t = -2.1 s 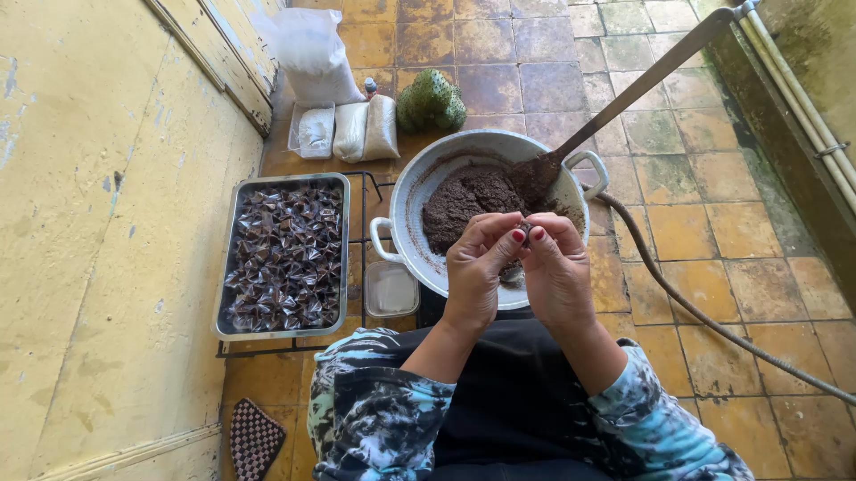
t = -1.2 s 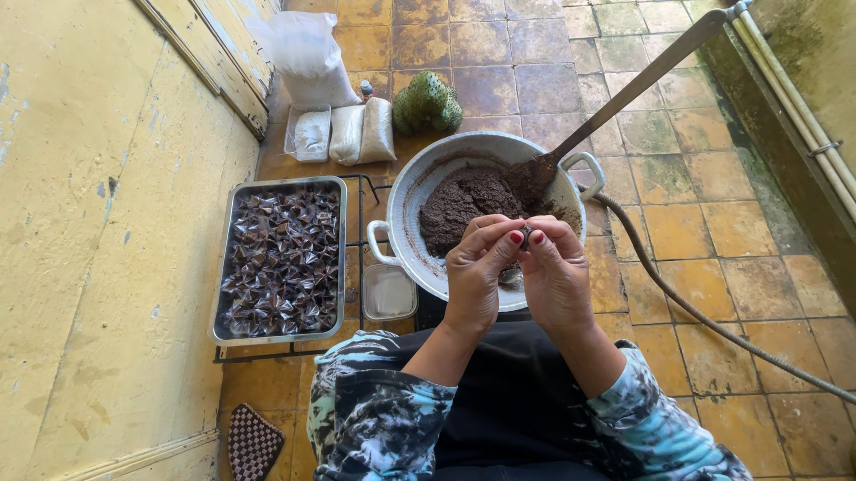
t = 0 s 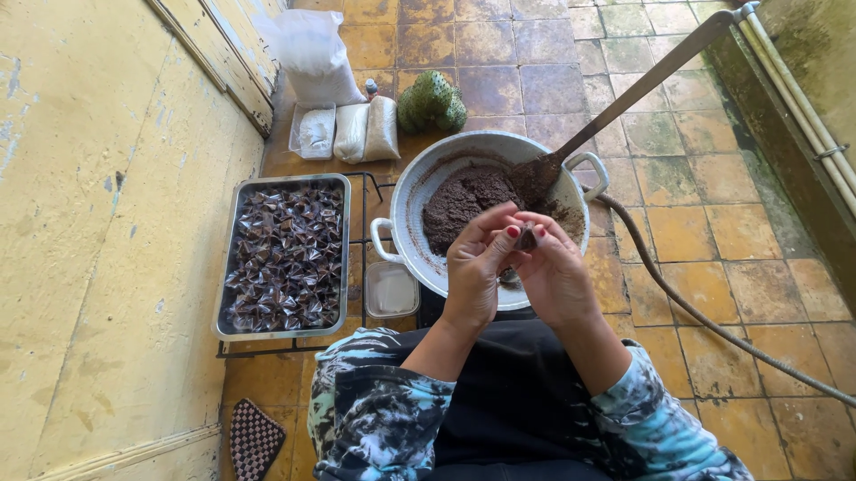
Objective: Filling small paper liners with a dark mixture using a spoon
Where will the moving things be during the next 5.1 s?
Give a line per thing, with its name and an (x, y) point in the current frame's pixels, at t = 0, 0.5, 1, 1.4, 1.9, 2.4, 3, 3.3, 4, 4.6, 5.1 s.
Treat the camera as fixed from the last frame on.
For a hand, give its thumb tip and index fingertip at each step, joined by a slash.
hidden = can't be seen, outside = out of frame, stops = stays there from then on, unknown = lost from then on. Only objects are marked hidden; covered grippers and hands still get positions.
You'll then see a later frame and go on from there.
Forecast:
clear wrapper with dark filling: (527, 239) (528, 232) (529, 235) (531, 232) (530, 235) (530, 237) (238, 211) (283, 240) hidden hidden hidden
left hand: (513, 226)/(511, 206) (517, 232)/(517, 222) (522, 236)/(520, 220) (523, 234)/(520, 220) (522, 235)/(522, 223) (520, 233)/(521, 221) (248, 219)/(233, 206) (280, 245)/(276, 236) (387, 297)/(389, 293) (397, 286)/(394, 291) (381, 263)/(389, 271)
right hand: (541, 228)/(520, 215) (544, 230)/(539, 228) (539, 234)/(536, 225) (539, 233)/(536, 226) (538, 232)/(534, 227) (543, 232)/(538, 221) (579, 323)/(563, 309) (581, 318)/(562, 306) (638, 336)/(615, 321) (665, 349)/(639, 333) (624, 343)/(606, 329)

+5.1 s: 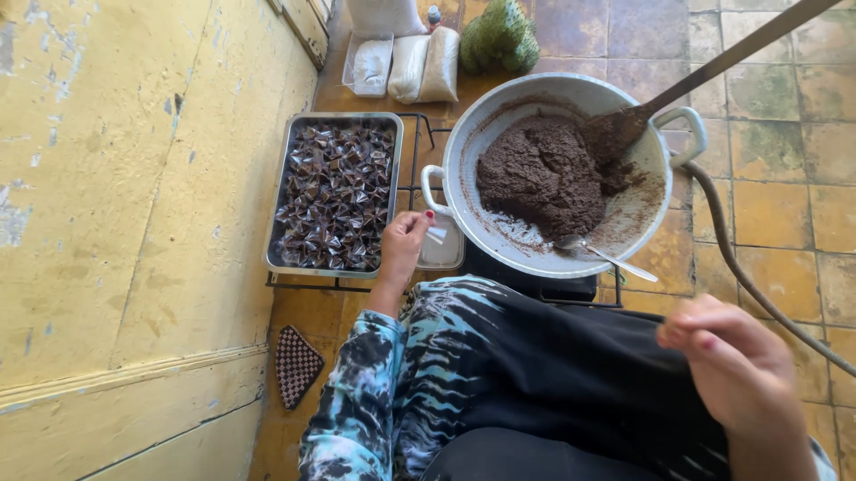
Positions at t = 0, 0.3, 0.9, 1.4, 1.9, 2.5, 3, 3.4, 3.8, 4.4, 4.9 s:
clear wrapper for dark filling: (435, 232) (543, 223) (539, 225) (516, 200) (479, 186) (479, 185) (483, 186) stops
metal spoon: (606, 257) (606, 257) (606, 257) (571, 240) (512, 208) (514, 214) (530, 212) (537, 219) (529, 227) stops
left hand: (428, 216)/(435, 225) (545, 201)/(539, 212) (532, 213)/(525, 192) (504, 204)/(509, 188) (460, 209)/(468, 180) (469, 209)/(475, 180) (474, 208)/(480, 179) (477, 208)/(483, 180) (476, 209)/(484, 180) (469, 212)/(477, 182) (477, 210)/(485, 181)
right hand: (700, 342)/(680, 324) (561, 260)/(569, 218) (595, 252)/(613, 230) (581, 245)/(574, 241) (525, 232)/(514, 222) (530, 229)/(522, 225) (551, 220)/(545, 216) (562, 224)/(554, 221) (550, 246)/(539, 247) (556, 244)/(548, 240) (553, 246)/(548, 241)

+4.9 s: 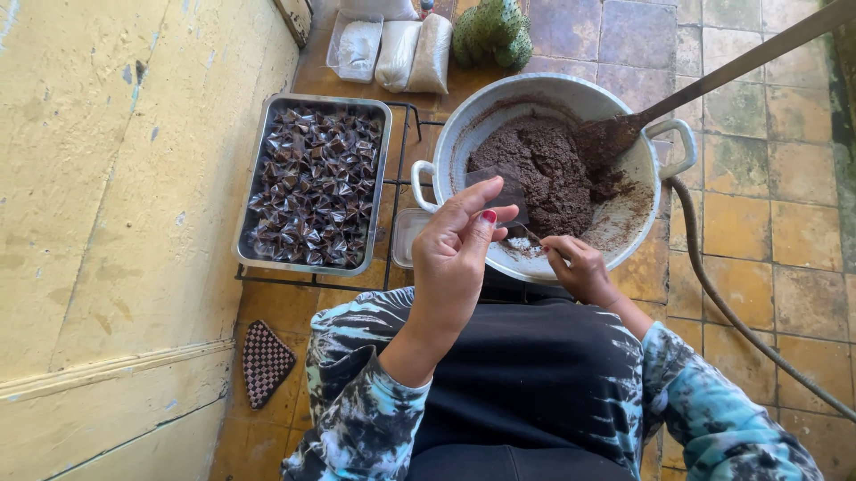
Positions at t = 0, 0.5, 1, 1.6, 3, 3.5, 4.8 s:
clear wrapper for dark filling: (496, 192) (494, 191) (502, 187) (574, 194) (584, 191) (589, 187) (577, 202)
metal spoon: (531, 235) (533, 238) (567, 212) (638, 204) (627, 216) (653, 211) (605, 222)
left hand: (489, 213)/(500, 182) (485, 210)/(498, 181) (492, 198)/(502, 169) (569, 208)/(572, 170) (587, 210)/(575, 167) (584, 209)/(571, 165) (553, 189)/(555, 174)
right hand: (547, 249)/(542, 243) (547, 251)/(541, 248) (610, 228)/(598, 221) (652, 242)/(634, 228) (643, 247)/(639, 228) (667, 243)/(667, 224) (629, 227)/(614, 212)

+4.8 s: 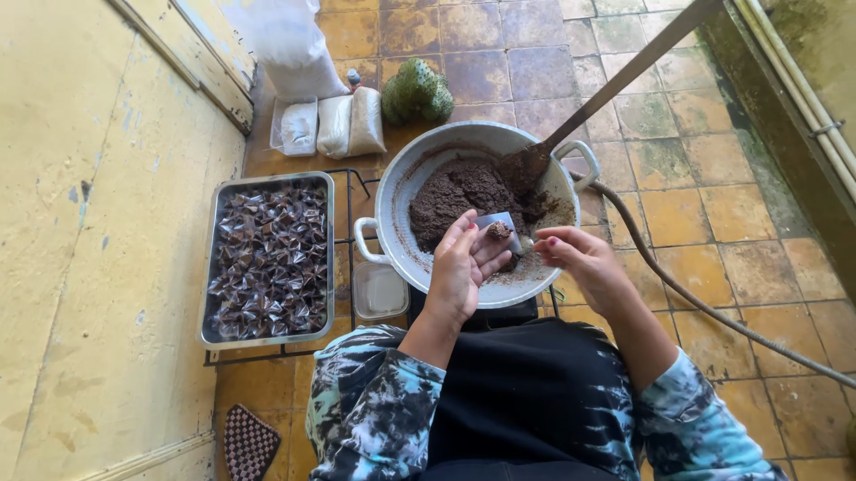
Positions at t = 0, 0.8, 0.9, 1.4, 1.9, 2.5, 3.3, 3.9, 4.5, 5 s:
clear wrapper for dark filling: (498, 232) (516, 251) (516, 249) (518, 246) (516, 247) (535, 254) (538, 265) (522, 254) (532, 263) (523, 251)
left hand: (473, 226)/(475, 212) (497, 243)/(506, 240) (498, 246)/(507, 239) (529, 256)/(530, 231) (519, 248)/(520, 233) (525, 257)/(530, 241) (539, 274)/(543, 246) (501, 237)/(526, 234) (520, 253)/(524, 249) (512, 245)/(512, 236)
right hand: (550, 245)/(536, 234) (539, 255)/(520, 236) (540, 253)/(520, 234) (547, 253)/(543, 230) (537, 259)/(540, 254) (551, 260)/(546, 227) (560, 260)/(521, 229) (533, 255)/(540, 245) (545, 252)/(540, 255) (541, 262)/(538, 236)

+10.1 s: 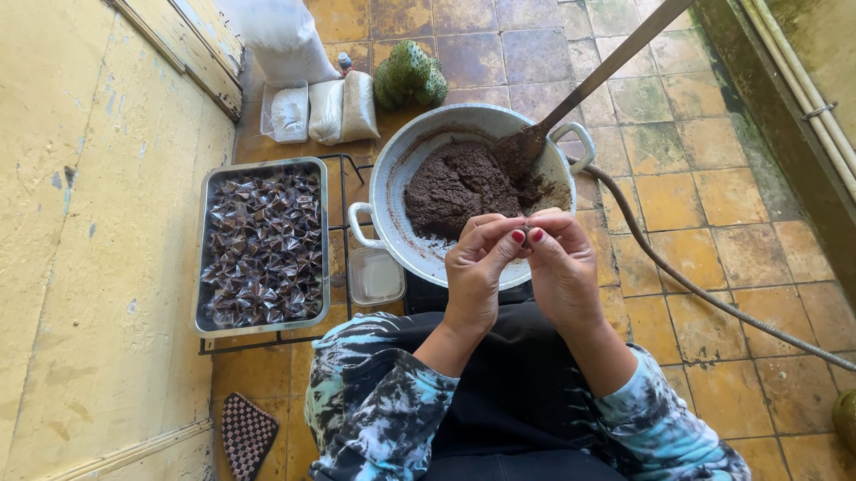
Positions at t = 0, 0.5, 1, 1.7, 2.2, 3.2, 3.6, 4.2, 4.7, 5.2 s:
clear wrapper for dark filling: (527, 234) (523, 234) (505, 222) (527, 236) (516, 223) hidden hidden hidden hidden hidden
left hand: (516, 232)/(515, 218) (516, 232)/(516, 221) (490, 223)/(501, 218) (519, 233)/(520, 223) (505, 221)/(507, 210) (296, 226)/(296, 213) (374, 279)/(382, 263) (377, 276)/(383, 267) (381, 273)/(376, 277) (361, 286)/(361, 264)
right hand: (536, 229)/(533, 223) (534, 229)/(530, 224) (527, 231)/(515, 215) (533, 233)/(531, 224) (552, 234)/(548, 214) (601, 330)/(580, 310) (630, 336)/(606, 323) (650, 344)/(626, 331) (673, 364)/(652, 344) (670, 361)/(649, 343)

